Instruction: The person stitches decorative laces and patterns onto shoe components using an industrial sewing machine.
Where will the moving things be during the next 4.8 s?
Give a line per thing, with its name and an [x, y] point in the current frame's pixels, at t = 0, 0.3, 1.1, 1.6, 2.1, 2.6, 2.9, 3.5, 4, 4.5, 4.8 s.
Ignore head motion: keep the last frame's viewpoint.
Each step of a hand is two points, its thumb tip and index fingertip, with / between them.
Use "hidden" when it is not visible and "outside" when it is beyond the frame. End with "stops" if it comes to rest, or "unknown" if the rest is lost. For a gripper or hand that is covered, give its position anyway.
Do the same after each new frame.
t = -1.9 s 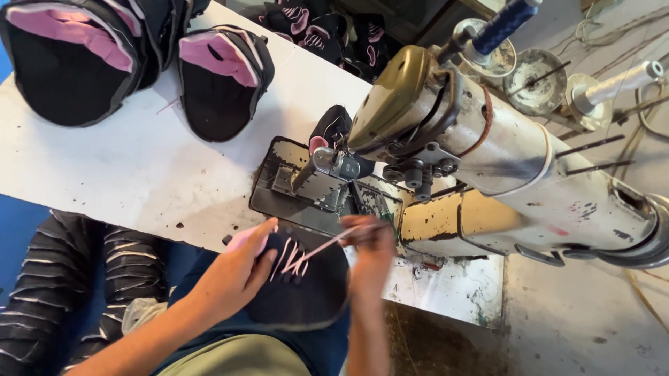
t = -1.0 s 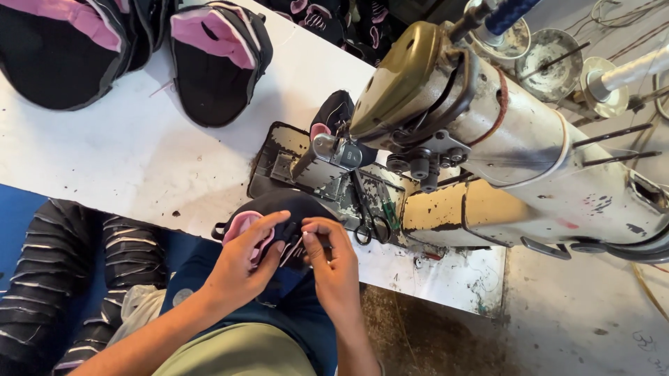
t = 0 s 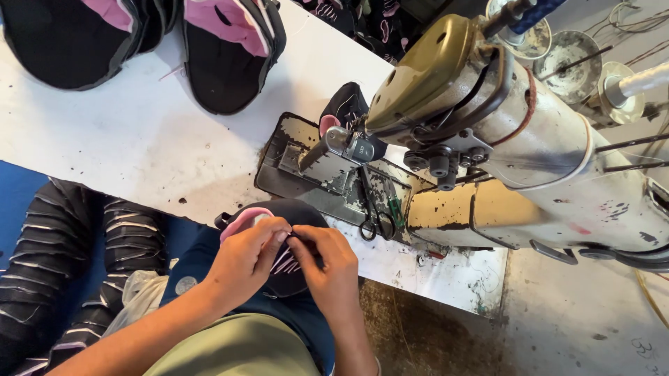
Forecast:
black shoe upper with pink laces: [280, 240] [292, 244] [289, 301] [290, 313] [330, 202] [331, 190] [333, 187] [334, 187] [337, 182] [336, 186] [332, 186]
left hand: [283, 236]/[287, 229] [290, 261]/[283, 221] [290, 256]/[305, 237] [296, 270]/[310, 246] [331, 164]/[331, 139] [338, 141]/[337, 134] [337, 141]/[338, 133] [335, 138]/[336, 134] [344, 156]/[342, 133] [342, 158]/[342, 134] [339, 164]/[341, 138]
right hand: [294, 242]/[302, 229] [340, 223]/[342, 219] [308, 262]/[305, 248] [313, 268]/[312, 249] [348, 171]/[366, 170] [356, 155]/[365, 139] [367, 160]/[379, 149] [497, 221]/[529, 236] [471, 222]/[478, 219] [363, 142]/[376, 128] [359, 152]/[364, 141]

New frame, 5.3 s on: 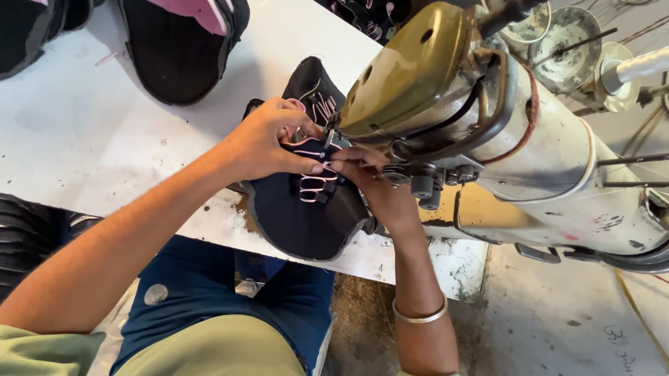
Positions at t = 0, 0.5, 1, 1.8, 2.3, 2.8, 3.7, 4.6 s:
black shoe upper with pink laces: [307, 198] [311, 194] [308, 188] [317, 180] [323, 182] [327, 174] stops
left hand: [317, 173]/[319, 139] [318, 163]/[317, 134] [316, 162]/[316, 134] [311, 138]/[314, 126] stops
right hand: [340, 166]/[341, 157] [336, 167]/[337, 149] [337, 163]/[339, 151] [343, 154]/[349, 137] [348, 151]/[353, 130] [420, 200]/[433, 188] [474, 231]/[504, 244] [493, 227]/[516, 237]

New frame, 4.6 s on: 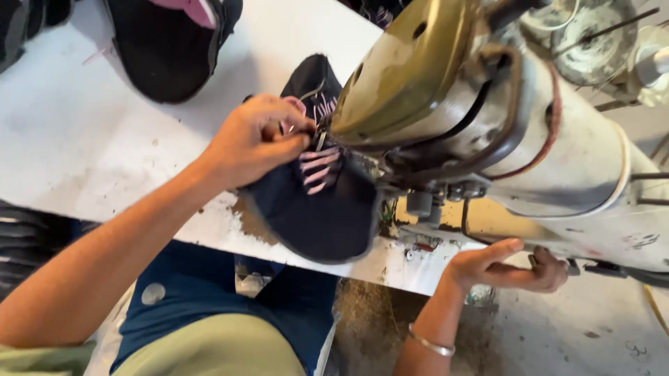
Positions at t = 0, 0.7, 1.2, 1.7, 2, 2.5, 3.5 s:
black shoe upper with pink laces: [313, 89] [314, 83] [280, 44] outside [222, 149] [238, 269] hidden
black scissors: hidden [375, 204] [359, 216] [362, 208] hidden hidden hidden
left hand: [303, 144]/[304, 131] [315, 111]/[310, 57] [332, 70]/[323, 36] [243, 23]/outside [168, 205]/[170, 212] [173, 289]/[147, 311] [324, 175]/[297, 90]
right hand: [506, 236]/[532, 248] [359, 225]/[367, 213] [352, 203]/[338, 207] [349, 210]/[352, 206] [353, 212]/[369, 198] [355, 225]/[379, 210] [654, 252]/[654, 256]

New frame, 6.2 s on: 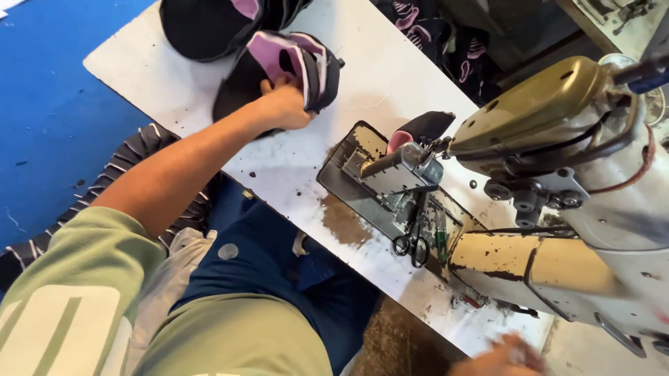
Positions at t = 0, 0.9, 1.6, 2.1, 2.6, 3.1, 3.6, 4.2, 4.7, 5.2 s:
black shoe upper with pink laces: [277, 81] [353, 271] [358, 281] [322, 218] [305, 205] [308, 211] [304, 214] [320, 224] [308, 231] [302, 220]
left hand: [312, 117]/[310, 86] [350, 264]/[352, 231] [322, 274]/[357, 260] [309, 244]/[318, 198] [291, 240]/[297, 186] [293, 220]/[301, 188] [292, 210]/[301, 185] [296, 233]/[317, 205] [314, 239]/[305, 221] [304, 239]/[294, 231]
right hand: [493, 347]/[506, 352] [379, 283]/[368, 275] [494, 340]/[487, 339] [352, 260]/[353, 254] [324, 256]/[327, 246] [304, 250]/[307, 230] [299, 246]/[305, 237] [406, 234]/[402, 232] [334, 240]/[335, 233] [328, 243]/[333, 239]

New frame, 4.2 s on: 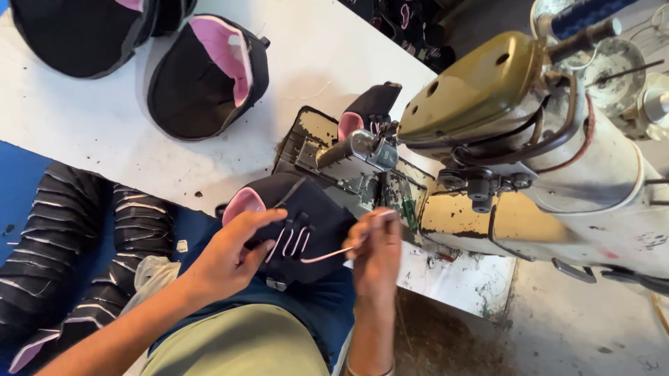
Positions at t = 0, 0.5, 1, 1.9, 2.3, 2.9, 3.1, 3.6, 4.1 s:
black shoe upper with pink laces: [291, 230] [281, 240] [271, 232] [261, 232] [267, 232] [266, 238] [270, 242] [272, 248] [276, 244]
left hand: [269, 246]/[282, 214] [289, 248]/[274, 232] [279, 249]/[266, 246] [278, 258]/[270, 261] [281, 252]/[267, 257] [277, 254]/[261, 255] [279, 259]/[263, 258] [280, 261]/[265, 257] [277, 266]/[285, 248]
right hand: [379, 216]/[375, 216] [309, 243]/[309, 235] [303, 250]/[307, 244] [302, 253]/[309, 250] [296, 249]/[302, 238] [299, 250]/[301, 243] [305, 249]/[307, 241] [303, 254]/[306, 247] [301, 255]/[304, 237]

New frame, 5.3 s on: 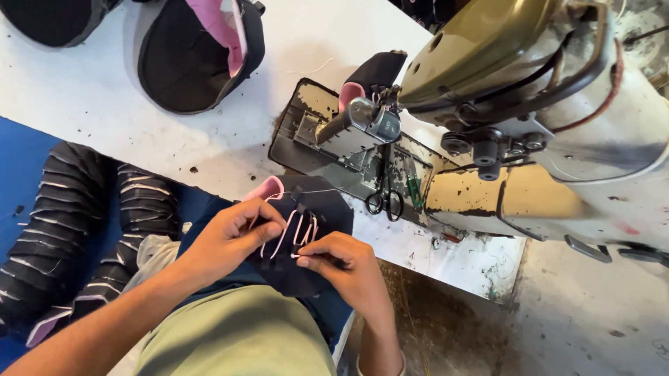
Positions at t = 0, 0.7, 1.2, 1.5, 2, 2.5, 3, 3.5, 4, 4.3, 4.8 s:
black shoe upper with pink laces: [298, 230] [290, 223] [291, 223] [291, 219] [300, 231] [293, 213] [291, 227] [303, 235] [286, 275] [285, 271] [294, 292]
left hand: [277, 232]/[280, 226] [269, 269]/[283, 213] [279, 266]/[290, 215] [275, 252]/[290, 208] [287, 240]/[294, 193] [288, 221]/[292, 206] [294, 233]/[299, 220] [304, 255]/[295, 205] [278, 244]/[306, 207] [282, 235]/[298, 205] [306, 258]/[308, 230]
right hand: [303, 264]/[305, 254] [293, 264]/[296, 256] [296, 268]/[297, 259] [291, 267]/[287, 247] [422, 190]/[421, 189] [315, 224]/[319, 215] [313, 227]/[330, 219] [364, 204]/[364, 204] [312, 244]/[309, 230] [310, 240]/[309, 227] [326, 253]/[322, 230]

